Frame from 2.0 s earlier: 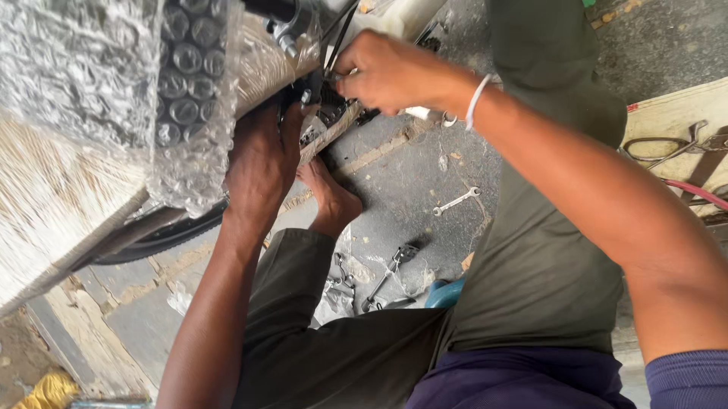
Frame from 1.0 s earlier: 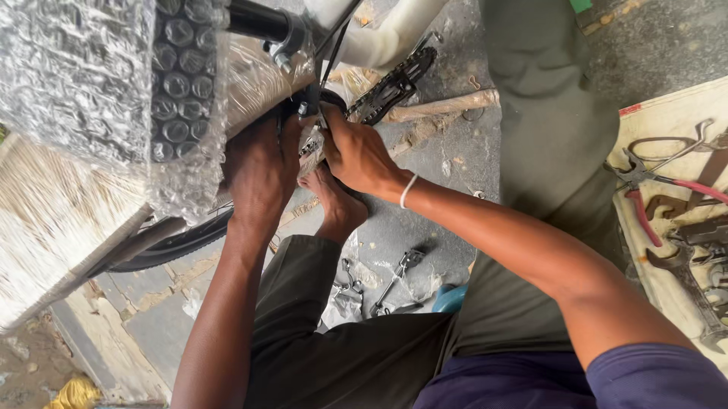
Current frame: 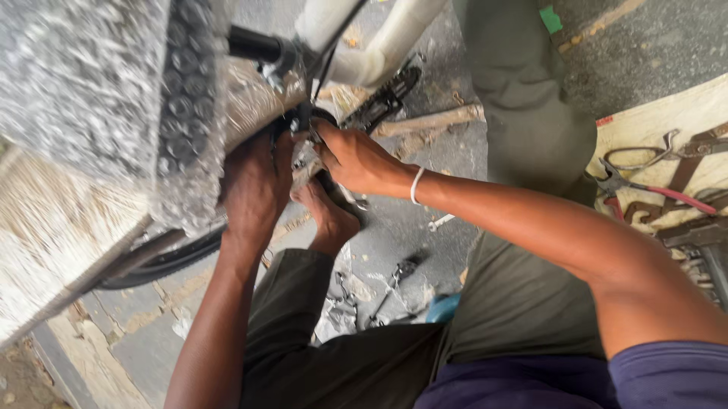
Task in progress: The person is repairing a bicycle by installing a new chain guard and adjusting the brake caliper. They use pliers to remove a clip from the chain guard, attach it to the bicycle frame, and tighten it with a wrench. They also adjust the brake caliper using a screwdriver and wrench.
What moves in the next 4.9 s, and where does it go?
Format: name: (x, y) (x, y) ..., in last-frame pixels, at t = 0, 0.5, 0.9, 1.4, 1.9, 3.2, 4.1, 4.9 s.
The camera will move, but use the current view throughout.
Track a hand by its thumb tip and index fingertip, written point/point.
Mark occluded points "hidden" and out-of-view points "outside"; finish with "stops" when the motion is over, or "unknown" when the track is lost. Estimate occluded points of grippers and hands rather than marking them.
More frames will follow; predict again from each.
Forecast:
white bicycle: (279, 97) (271, 95) (272, 95) (273, 92) (275, 91) (280, 93) (272, 94) (303, 143)
small steel wrench: (317, 136) (312, 137) (325, 106) (315, 134) (321, 127) (331, 121) (334, 106) (384, 148)
left hand: (287, 136)/(278, 134) (288, 138)/(277, 143) (290, 140)/(278, 152) (288, 132)/(276, 136) (289, 132)/(274, 139) (291, 140)/(281, 133) (299, 132)/(290, 129) (270, 155)/(264, 144)
right hand: (323, 141)/(313, 124) (326, 159)/(320, 135) (339, 122)/(350, 129) (322, 139)/(311, 113) (334, 149)/(326, 124) (338, 135)/(330, 126) (347, 122)/(354, 118) (402, 168)/(399, 171)

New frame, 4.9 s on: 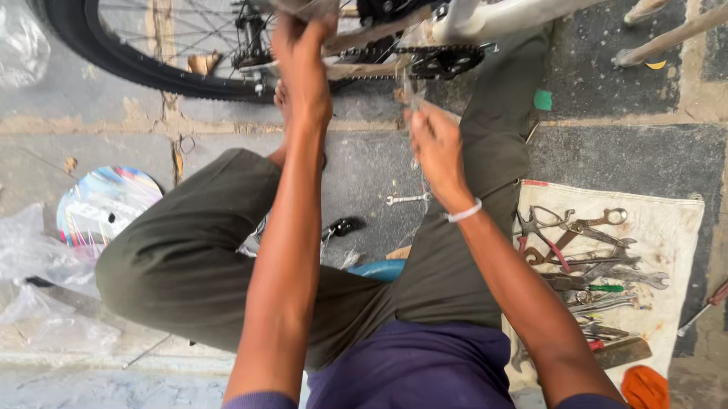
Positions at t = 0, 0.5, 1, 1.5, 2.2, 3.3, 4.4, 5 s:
white bicycle: (387, 28) outside outside (440, 2) outside outside outside outside
small steel wrench: (411, 100) (399, 69) (636, 171) hidden hidden hidden hidden hidden
left hand: (321, 24)/(313, 13) (360, 43)/(353, 18) (377, 34)/(366, 37) (371, 21)/(356, 28) (232, 12)/(241, 13) outside outside outside
right hand: (415, 125)/(406, 128) (410, 84)/(406, 85) (628, 175)/(622, 189) (527, 267)/(540, 267) (444, 224)/(452, 223) (498, 2)/outside outside outside

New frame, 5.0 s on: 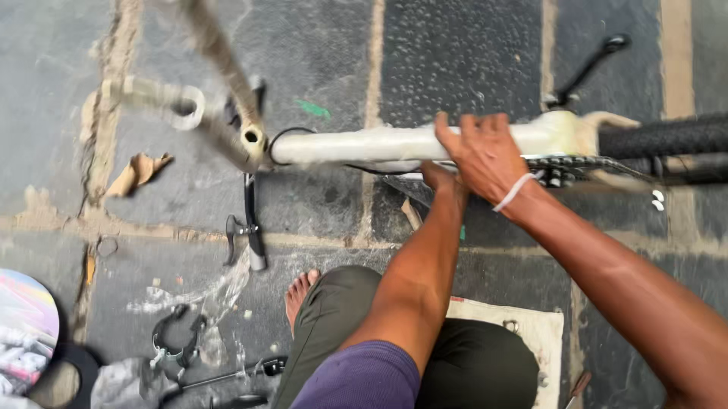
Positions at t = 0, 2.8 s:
left hand: (430, 133)/(447, 128) outside
right hand: (454, 152)/(446, 114) (500, 388)/(515, 389)

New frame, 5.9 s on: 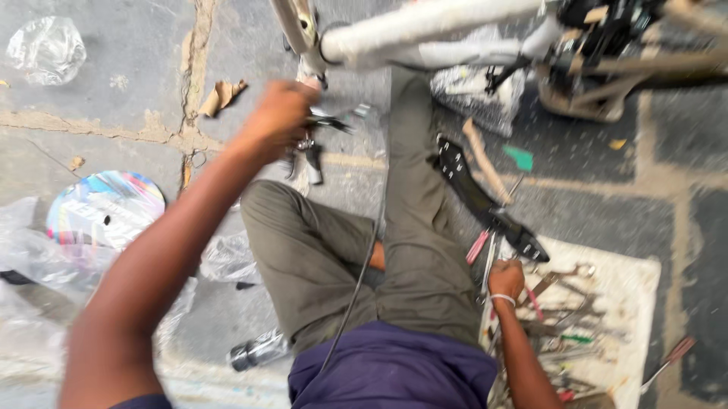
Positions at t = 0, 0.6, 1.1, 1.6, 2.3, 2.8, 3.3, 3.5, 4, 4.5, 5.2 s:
small steel wrench: hidden (462, 208) (434, 230) (453, 272) (437, 262) (448, 220) (448, 238) (448, 239) (459, 195) outside (442, 273)
black brake caliper: (324, 118) (429, 179) (407, 208) (383, 232) (398, 236) (405, 247) (398, 239) (396, 238) (397, 263) (364, 254) (420, 254)
black brake cable: (362, 278) (458, 67) (420, 99) (394, 144) (413, 134) (436, 145) (416, 137) (413, 134) (417, 128) (506, 202) (615, 292)
left hand: (302, 94)/(303, 107) (418, 149)/(422, 162) (398, 205)/(413, 198) (384, 238)/(395, 211) (393, 227)/(419, 227) (399, 222)/(420, 236) (383, 207)/(411, 224) (382, 206)/(413, 224) (400, 261)/(419, 253) (359, 261)/(376, 244) (419, 289)/(428, 238)
right hand: (500, 247)/(507, 250) (442, 198)/(445, 201) (423, 224)/(419, 231) (455, 267)/(444, 258) (439, 252)/(429, 261) (455, 250)/(458, 249) (438, 247)/(438, 228) (440, 241)/(438, 230) (451, 188)/(450, 191) outside (453, 273)/(454, 248)

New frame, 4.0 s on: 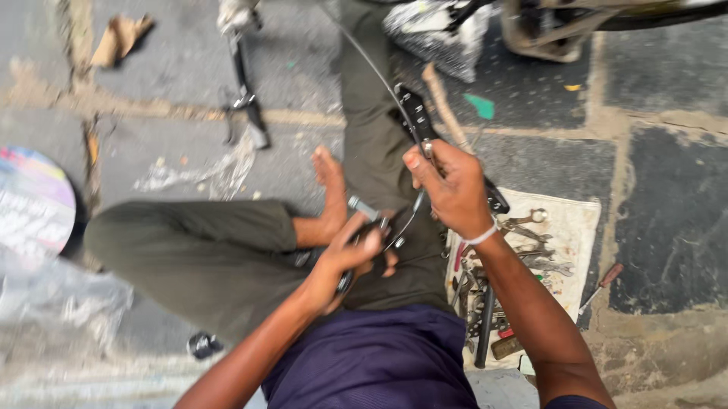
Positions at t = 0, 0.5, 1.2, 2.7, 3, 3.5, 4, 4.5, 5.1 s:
small steel wrench: (430, 157) outside (413, 243) (459, 225) (459, 219) (454, 224) (458, 210) (459, 211) (461, 223)
black brake caliper: (366, 236) (329, 229) (392, 226) (406, 231) (409, 235) (405, 235) (408, 238) (413, 241) (418, 236)
black brake cable: (381, 80) (492, 173) (572, 240) stops
left hand: (371, 236)/(389, 221) (324, 240)/(340, 215) (396, 269)/(398, 207) (423, 280)/(408, 205) (422, 283)/(408, 207) (420, 284)/(407, 211) (421, 288)/(413, 217) (423, 289)/(416, 218) (429, 283)/(419, 212)
right hand: (421, 149)/(419, 153) outside/(721, 199) (426, 240)/(427, 215) (443, 202)/(449, 193) (444, 202)/(452, 197) (446, 212)/(446, 202) (445, 203)/(446, 205) (450, 206)/(453, 207) (450, 209)/(453, 201)

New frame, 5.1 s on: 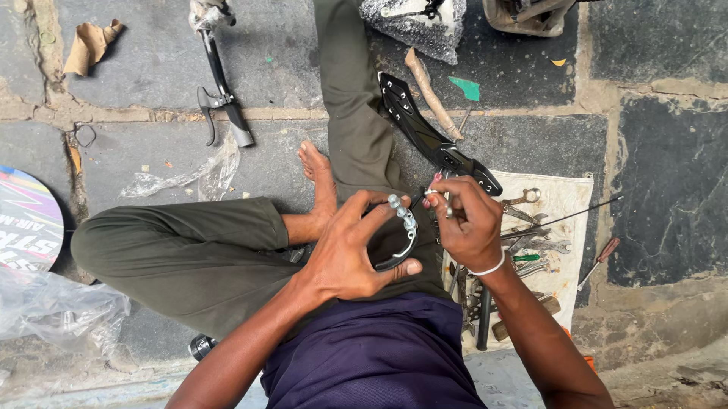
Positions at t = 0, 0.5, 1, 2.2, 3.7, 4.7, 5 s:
small steel wrench: (448, 209) (462, 210) (474, 199) (478, 199) (394, 175) hidden hidden
black brake caliper: (405, 225) (408, 225) (405, 233) (408, 231) (303, 181) (327, 187) (326, 186)
long pink-handled screwdriver: (444, 170) (444, 170) (444, 170) (444, 170) (439, 168) (427, 259) (441, 256)
left hand: (418, 271)/(404, 201) (418, 270)/(406, 200) (419, 276)/(409, 206) (425, 272)/(413, 201) (283, 176)/(292, 184) (303, 175)/(309, 167) (303, 172)/(295, 156)
right hand: (436, 195)/(439, 187) (437, 197)/(443, 185) (446, 184)/(441, 193) (443, 182)/(444, 184) (419, 181)/(440, 169) (488, 301)/(476, 273) (511, 308)/(490, 279)

